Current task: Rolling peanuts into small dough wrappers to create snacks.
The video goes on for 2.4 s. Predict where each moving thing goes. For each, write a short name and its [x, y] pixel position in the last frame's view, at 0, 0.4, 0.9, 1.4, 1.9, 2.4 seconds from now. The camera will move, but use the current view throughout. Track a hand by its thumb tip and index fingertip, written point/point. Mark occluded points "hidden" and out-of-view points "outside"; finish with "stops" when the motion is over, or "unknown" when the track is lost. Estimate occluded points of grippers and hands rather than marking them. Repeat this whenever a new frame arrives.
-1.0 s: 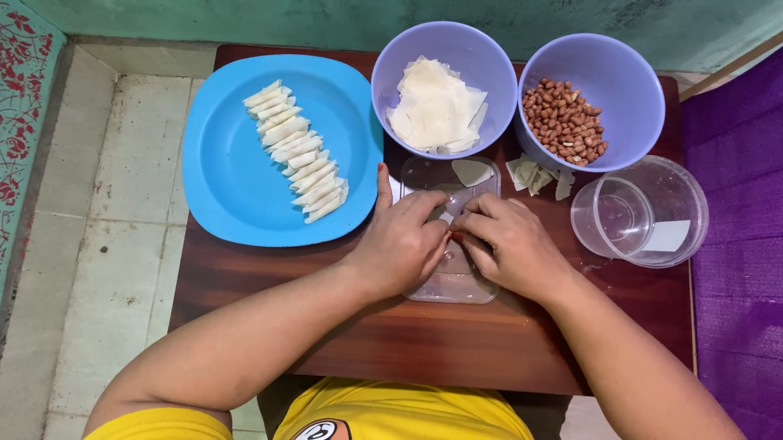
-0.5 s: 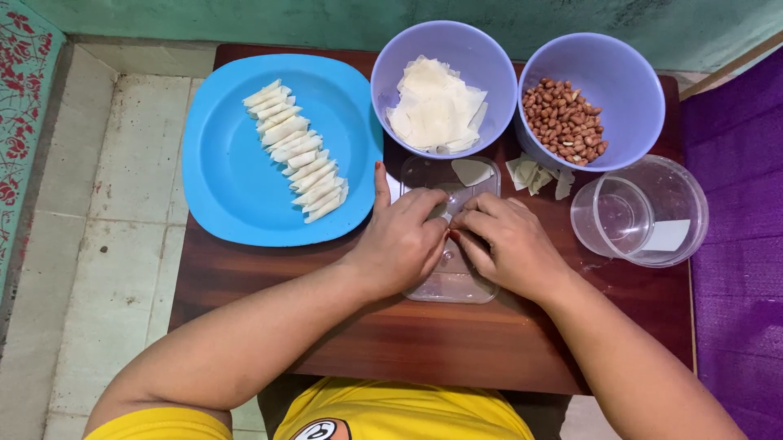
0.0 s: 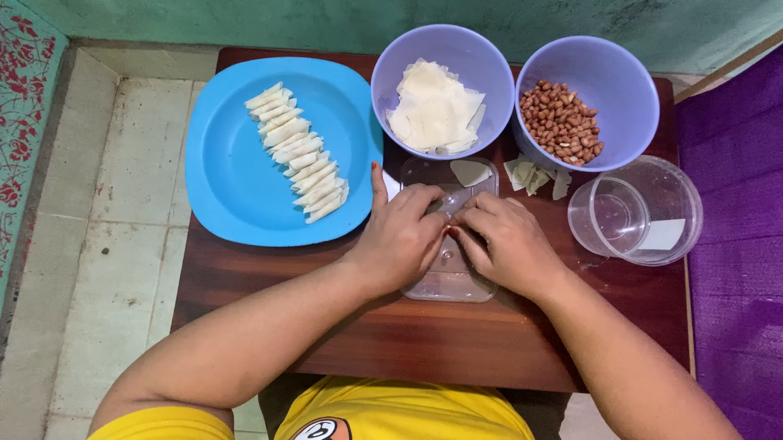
small rolled dough wrapper: [447, 219] [447, 218] [455, 229] stops
left hand: [444, 226]/[443, 217] [445, 224]/[445, 221] [428, 232]/[438, 226] [417, 230]/[438, 226] [420, 233]/[438, 227] [428, 234]/[440, 228]
right hand: [458, 233]/[457, 225] [459, 230]/[458, 223] [623, 177]/[604, 193] [633, 172]/[607, 209] [698, 162]/[654, 185] [491, 242]/[483, 232]

